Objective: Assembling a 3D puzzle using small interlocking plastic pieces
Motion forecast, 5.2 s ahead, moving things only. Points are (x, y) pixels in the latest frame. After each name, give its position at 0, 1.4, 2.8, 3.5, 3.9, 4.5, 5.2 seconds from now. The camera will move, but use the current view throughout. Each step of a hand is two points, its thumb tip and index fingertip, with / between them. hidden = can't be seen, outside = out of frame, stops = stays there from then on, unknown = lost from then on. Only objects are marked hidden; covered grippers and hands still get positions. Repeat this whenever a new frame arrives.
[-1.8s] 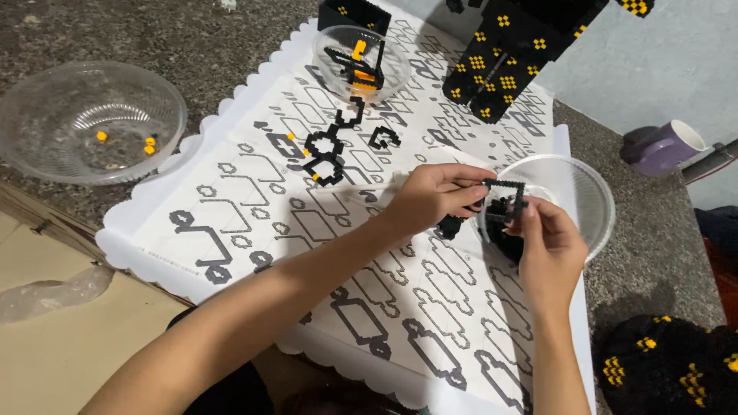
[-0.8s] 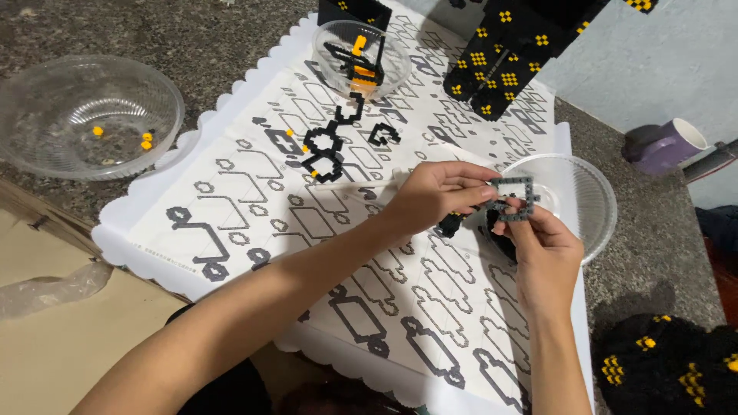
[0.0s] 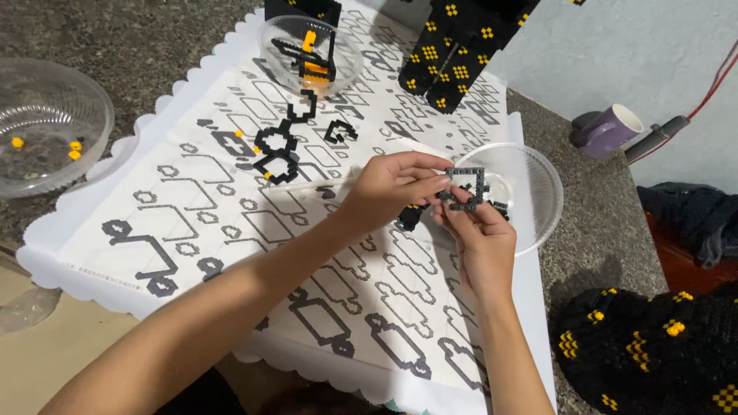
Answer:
left hand: (449, 182)/(451, 165) (443, 184)/(443, 170) (443, 184)/(442, 169) (444, 185)/(442, 171) (450, 192)/(447, 174) (450, 195)/(448, 185) (446, 190)/(443, 184)

